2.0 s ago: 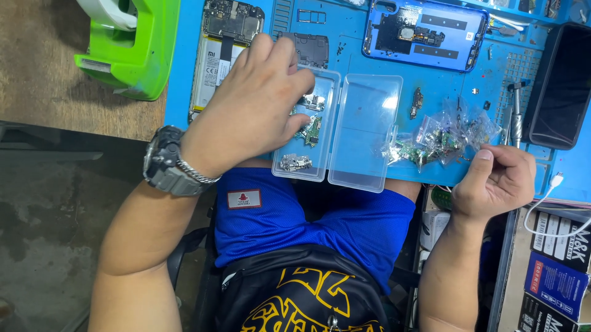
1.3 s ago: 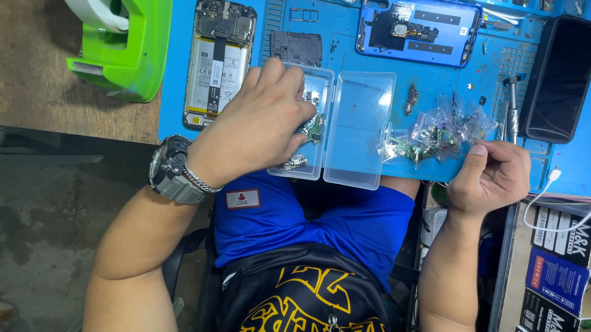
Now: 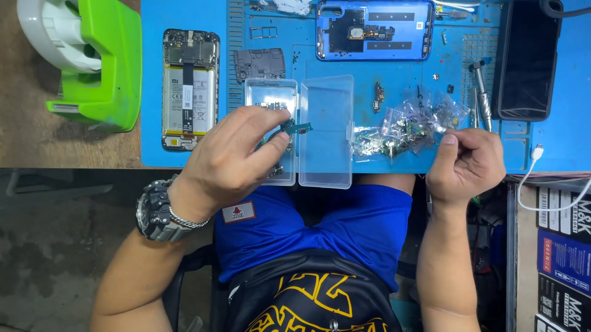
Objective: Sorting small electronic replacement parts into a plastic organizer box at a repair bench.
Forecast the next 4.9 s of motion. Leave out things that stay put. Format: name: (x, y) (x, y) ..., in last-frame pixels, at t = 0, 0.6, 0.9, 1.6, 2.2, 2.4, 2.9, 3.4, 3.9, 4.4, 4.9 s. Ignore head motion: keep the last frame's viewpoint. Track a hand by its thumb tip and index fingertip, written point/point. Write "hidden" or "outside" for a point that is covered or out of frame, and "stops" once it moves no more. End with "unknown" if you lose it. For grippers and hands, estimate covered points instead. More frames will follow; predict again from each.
teal circuit board: (294, 128) (299, 130) (300, 133) (304, 137) (302, 137) (301, 136) (307, 139) (321, 160) (327, 189) (322, 196) (339, 196)
black charging-port circuit board: (378, 96) (378, 96) (378, 96) (378, 96) (378, 96) (377, 95) (400, 86) (329, 192) (355, 167) (335, 186) (337, 185)
left hand: (281, 141)/(280, 133) (284, 139)/(283, 137) (286, 143)/(283, 140) (293, 147)/(285, 145) (288, 146)/(290, 145) (288, 145)/(288, 144) (296, 144)/(295, 142) (309, 164)/(309, 161) (309, 191)/(317, 183) (311, 196)/(328, 178) (313, 194)/(328, 194)
right hand: (452, 134)/(447, 137) (450, 134)/(448, 137) (451, 133)/(447, 138) (451, 134)/(447, 138) (405, 111)/(404, 108) (374, 108)/(380, 107) (410, 97)/(407, 96) (346, 194)/(344, 186) (365, 180)/(381, 169) (351, 193)/(362, 182) (353, 196)/(361, 181)

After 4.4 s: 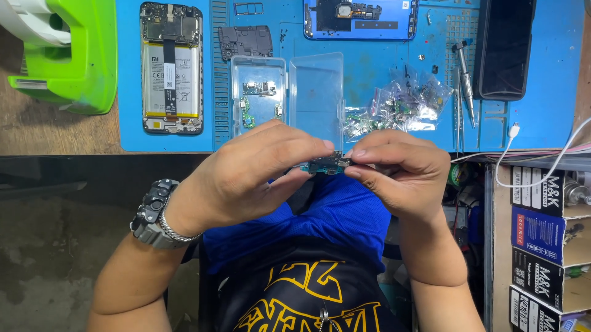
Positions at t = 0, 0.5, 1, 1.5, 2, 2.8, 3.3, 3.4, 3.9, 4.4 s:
teal circuit board: (319, 170) (334, 172) (336, 172) (331, 173) (336, 174) stops
left hand: (307, 171)/(326, 150) (310, 168)/(326, 167) (315, 173)/(326, 167) (315, 177)/(327, 170) (318, 179)/(329, 171) (322, 181)/(330, 175) (321, 183)/(330, 175) (321, 181)/(329, 174) (317, 177)/(330, 173) (316, 177)/(328, 174)

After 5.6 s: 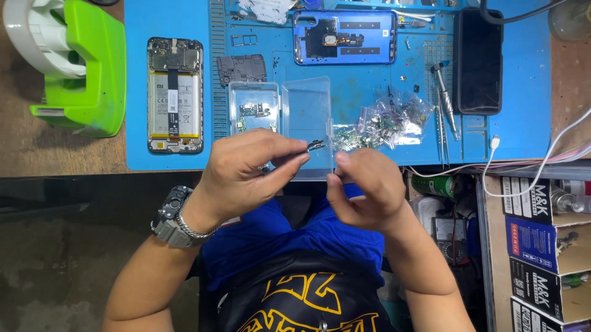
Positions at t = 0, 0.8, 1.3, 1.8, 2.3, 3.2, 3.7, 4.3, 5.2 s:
teal circuit board: (334, 172) (389, 110) (358, 95) (347, 91) stops
black charging-port circuit board: (315, 146) (382, 95) (356, 76) (345, 79) stops
left hand: (305, 159)/(305, 148) (380, 110)/(375, 98) (349, 70)/(358, 69) (344, 60)/(335, 61) (267, 141)/(257, 123) (252, 157)/(244, 132) stops
right hand: (332, 174)/(338, 159) (389, 112)/(399, 113) (361, 101)/(361, 99) (385, 99)/(365, 88) (380, 103)/(358, 96) (379, 91)/(356, 94) (378, 83)/(356, 85) (383, 91)/(356, 91) (404, 94)/(359, 92)

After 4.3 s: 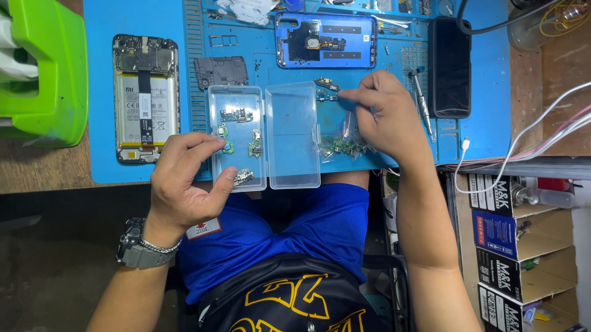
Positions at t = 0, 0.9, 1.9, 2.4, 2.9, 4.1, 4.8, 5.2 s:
small green circuit board: (255, 143) (255, 143) (255, 143) (255, 143) (255, 143) (237, 155) hidden hidden
left hand: (233, 166)/(225, 143) (233, 166)/(222, 145) (231, 166)/(222, 145) (223, 164)/(223, 145) (216, 163)/(224, 144) (217, 168)/(223, 143) (315, 172)/(323, 149) (369, 136)/(375, 122)
right hand: (365, 98)/(339, 99) (384, 102)/(341, 99) (378, 105)/(336, 101) (375, 93)/(338, 87) (426, 54)/(411, 131) (255, 162)/(255, 151) (393, 139)/(396, 107) (396, 134)/(391, 116)

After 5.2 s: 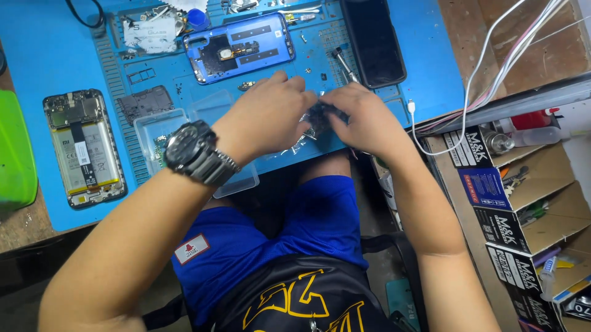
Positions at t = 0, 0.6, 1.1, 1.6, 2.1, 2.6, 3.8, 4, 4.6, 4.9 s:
clear bag of small circuit boards: (312, 120) (287, 97) (158, 134) (173, 143) (178, 143) (173, 139) hidden hidden hidden hidden
clear bag of dark parts: hidden hidden hidden (291, 120) (313, 115) (303, 114) (176, 133) (177, 139) (172, 133) (172, 133)
clear bag of green circuit boards: hidden hidden hidden hidden hidden hidden hidden hidden (283, 127) (295, 120)
left hand: (300, 125)/(304, 110) (286, 61)/(282, 79) (147, 131)/(137, 101) (160, 142)/(155, 120) (177, 157)/(169, 139) (168, 159)/(157, 129) (169, 169)/(160, 150) (173, 168)/(160, 127) (171, 178)/(175, 161) (186, 190)/(176, 159)
right hand: (331, 116)/(320, 99) (318, 103)/(315, 77) (196, 132)/(175, 97) (295, 114)/(301, 81) (306, 137)/(306, 109) (325, 119)/(314, 102) (195, 153)/(192, 145) (192, 138)/(196, 136) (182, 201)/(183, 182) (298, 131)/(306, 107)

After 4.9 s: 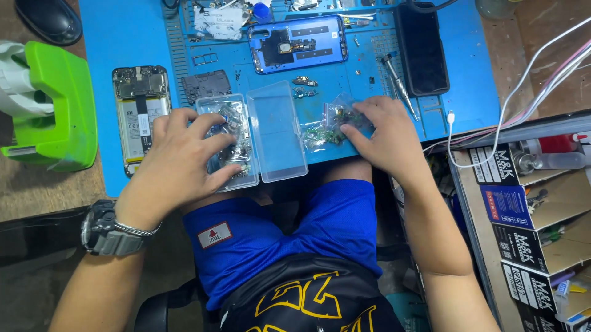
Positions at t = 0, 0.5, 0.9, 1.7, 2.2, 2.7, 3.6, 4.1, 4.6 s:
clear bag of green circuit boards: (346, 116) (347, 114) (350, 107) (232, 173) (239, 160) (241, 157) (243, 157) (228, 165) (228, 165)
small zip bag with red stripe: hidden hidden hidden hidden (341, 113) (341, 113) (345, 110) (257, 127) (237, 151)
small zip bag with blue stripe: hidden hidden (340, 90) (342, 90) (342, 90) (340, 89) (355, 109) (365, 123) (365, 123)
left hand: (238, 171)/(231, 141) (238, 166)/(237, 134) (230, 166)/(229, 125) (230, 184)/(230, 165) (231, 159)/(232, 153) (238, 171)/(235, 161) (238, 169)/(235, 159) (215, 165)/(212, 147) (219, 176)/(217, 148)
right hand: (346, 127)/(354, 106) (354, 121)/(353, 112) (356, 100)/(355, 97) (241, 189)/(237, 172) (341, 114)/(355, 77) (344, 101)/(348, 88) (349, 119)/(358, 110) (254, 147)/(259, 117) (242, 152)/(242, 128)

